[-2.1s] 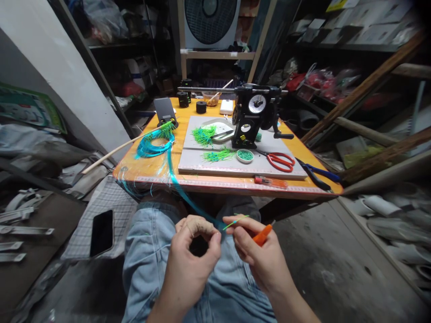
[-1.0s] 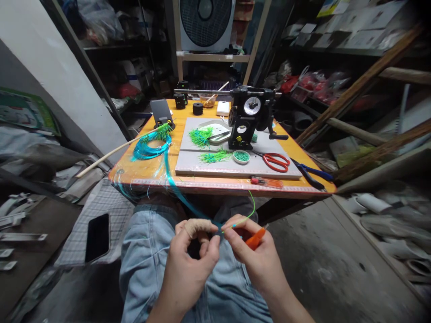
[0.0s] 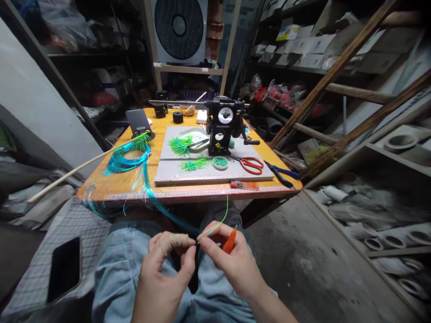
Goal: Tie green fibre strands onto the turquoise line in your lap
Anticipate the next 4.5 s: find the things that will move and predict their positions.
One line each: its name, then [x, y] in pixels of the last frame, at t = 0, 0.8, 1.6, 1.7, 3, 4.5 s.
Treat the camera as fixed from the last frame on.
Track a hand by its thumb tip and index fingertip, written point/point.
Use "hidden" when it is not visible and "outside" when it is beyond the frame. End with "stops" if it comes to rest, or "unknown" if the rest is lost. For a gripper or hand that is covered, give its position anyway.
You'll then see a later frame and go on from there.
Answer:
orange-handled needle tool: [230, 242] [218, 259] [223, 152] [226, 152] [236, 226] [238, 230]
green fibre strand: [221, 223] [197, 252] [185, 215] [185, 216] [202, 246] [191, 240]
left hand: [190, 247]/[193, 249] [205, 223]/[207, 221] [187, 219]/[183, 226] [187, 220]/[182, 230] [203, 247]/[195, 258] [193, 240]/[191, 236]
right hand: [200, 239]/[200, 247] [186, 277]/[190, 284] [220, 158]/[221, 161] [221, 157]/[220, 161] [201, 248]/[206, 232] [206, 237]/[206, 227]

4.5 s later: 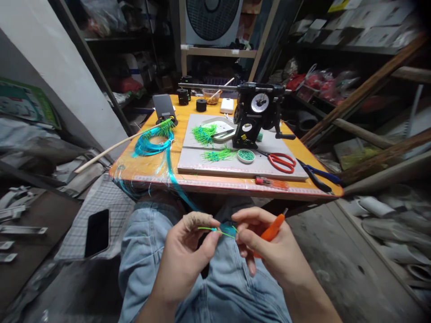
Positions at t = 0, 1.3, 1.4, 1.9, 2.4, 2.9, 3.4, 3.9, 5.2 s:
orange-handled needle tool: [273, 230] [265, 233] [265, 233] [259, 234] [287, 241] [268, 247] [264, 243] [261, 245] [242, 252]
green fibre strand: [217, 231] [218, 229] [218, 229] [222, 231] [224, 224] [228, 221] [226, 216] [229, 228] [212, 221]
left hand: [218, 231]/[217, 226] [217, 229]/[207, 214] [218, 229]/[208, 214] [216, 231]/[224, 217] [211, 224]/[213, 210] [232, 253]/[223, 210] [212, 223]/[214, 225] [221, 231]/[226, 234] [210, 218]/[206, 226]
right hand: [235, 231]/[233, 220] [229, 238]/[231, 223] [229, 238]/[231, 224] [225, 231]/[223, 229] [256, 221]/[250, 230] [246, 225]/[235, 218] [244, 224]/[236, 222] [235, 234]/[230, 239] [207, 249]/[210, 262]

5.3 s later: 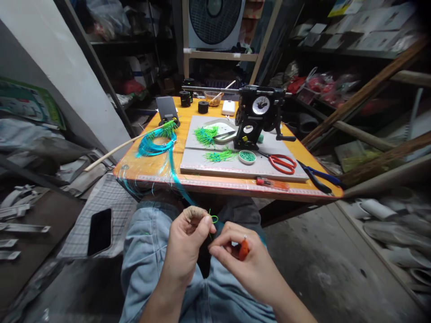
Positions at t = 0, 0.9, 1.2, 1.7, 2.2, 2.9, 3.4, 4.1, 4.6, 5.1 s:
orange-handled needle tool: [243, 249] [228, 231] [229, 230] [241, 237] [236, 238] [246, 238] [248, 230] [220, 228] [227, 229] [288, 199]
green fibre strand: [214, 219] [213, 218] [217, 219] [219, 226] [221, 226] [225, 227] [218, 217] [214, 221] [217, 220] [216, 213]
left hand: [212, 216]/[208, 224] [213, 217]/[208, 219] [218, 222]/[214, 224] [218, 228]/[216, 227] [223, 226]/[219, 228] [221, 226]/[221, 229] [215, 220]/[215, 220] [213, 219]/[209, 227] [209, 223]/[208, 228] [207, 215]/[203, 223]
right hand: [210, 247]/[213, 260] [226, 235]/[211, 234] [223, 229]/[212, 227] [230, 238]/[217, 233] [236, 237]/[220, 223] [235, 236]/[222, 227] [238, 230]/[220, 216] [220, 229]/[214, 241] [231, 234]/[222, 223] unknown

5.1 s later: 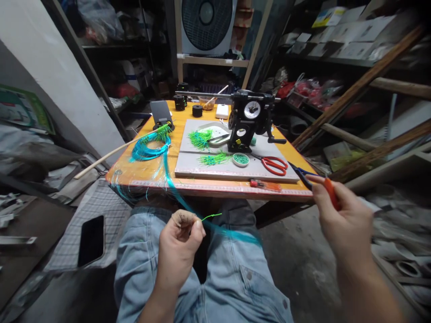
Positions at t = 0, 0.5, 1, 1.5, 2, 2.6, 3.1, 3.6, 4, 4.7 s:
orange-handled needle tool: [280, 199] [312, 181] [310, 222] [260, 243] [255, 237] [310, 172] [270, 221] [261, 226] [257, 247] [255, 238]
green fibre strand: [210, 216] [216, 218] [221, 219] [226, 228] [230, 227] [222, 215] [233, 222] [229, 230] [226, 233] hidden
blue-handled pliers: [303, 175] [304, 174] [299, 213] [252, 237] [246, 232] [303, 169] [313, 181] stops
left hand: [201, 219]/[197, 227] [207, 221]/[202, 227] [215, 224]/[208, 233] [218, 230]/[213, 240] [224, 242]/[234, 265] [218, 223]/[228, 242] [228, 233]/[235, 251] [225, 232]/[230, 235] [220, 234]/[224, 241] [226, 232]/[228, 245]

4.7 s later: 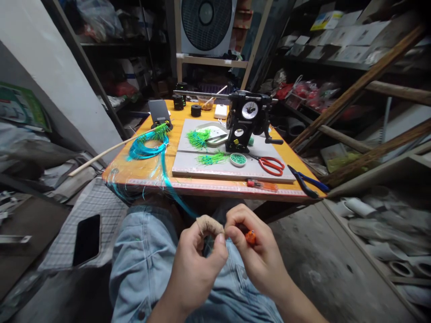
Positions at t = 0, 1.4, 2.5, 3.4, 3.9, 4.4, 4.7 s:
orange-handled needle tool: [251, 237] [311, 210] [293, 214] [297, 182] [255, 275] stops
green fibre strand: hidden [226, 218] [230, 215] [211, 219] [211, 234] stops
blue-handled pliers: [306, 181] [292, 197] [276, 203] [298, 187] [306, 181] stops
red-handled scissors: [267, 164] [267, 164] [267, 164] [281, 174] [245, 272] stops
left hand: [222, 232]/[223, 245] [222, 224]/[223, 234] [225, 228]/[233, 237] [205, 224]/[208, 253] [207, 236]/[209, 269] [208, 237]/[209, 271] [207, 236]/[206, 269]
right hand: [229, 226]/[232, 240] [297, 204]/[290, 198] [280, 208]/[274, 200] [281, 180]/[276, 167] [228, 288]/[217, 262] [231, 278]/[220, 277] [231, 270]/[223, 271]

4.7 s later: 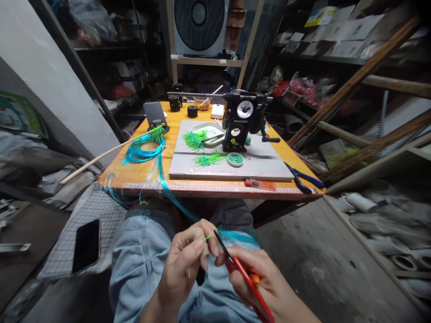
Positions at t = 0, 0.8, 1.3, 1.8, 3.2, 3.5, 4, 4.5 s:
orange-handled needle tool: [255, 279] [265, 197] hidden hidden [263, 196] [264, 194] [238, 233] [251, 224]
green fibre strand: [207, 238] [205, 226] [225, 240] [227, 241] [224, 239] [206, 256] [208, 221] [220, 210]
red-handled scissors: [243, 274] [271, 161] stops
red-orange lighter: [260, 185] [257, 187] [246, 246] [240, 248] [261, 185] stops
left hand: [203, 240]/[203, 274] [203, 222]/[210, 242] [221, 245]/[222, 271] [224, 248]/[225, 272] [216, 246]/[226, 271] [203, 228]/[219, 247] [205, 218]/[217, 213] [215, 219]/[214, 226]
right hand: [228, 274]/[221, 275] [261, 192]/[255, 186] [244, 218]/[229, 254] [234, 222]/[227, 258] [260, 190]/[251, 178] [263, 189]/[251, 177] [209, 230]/[205, 238] [228, 212]/[225, 221]

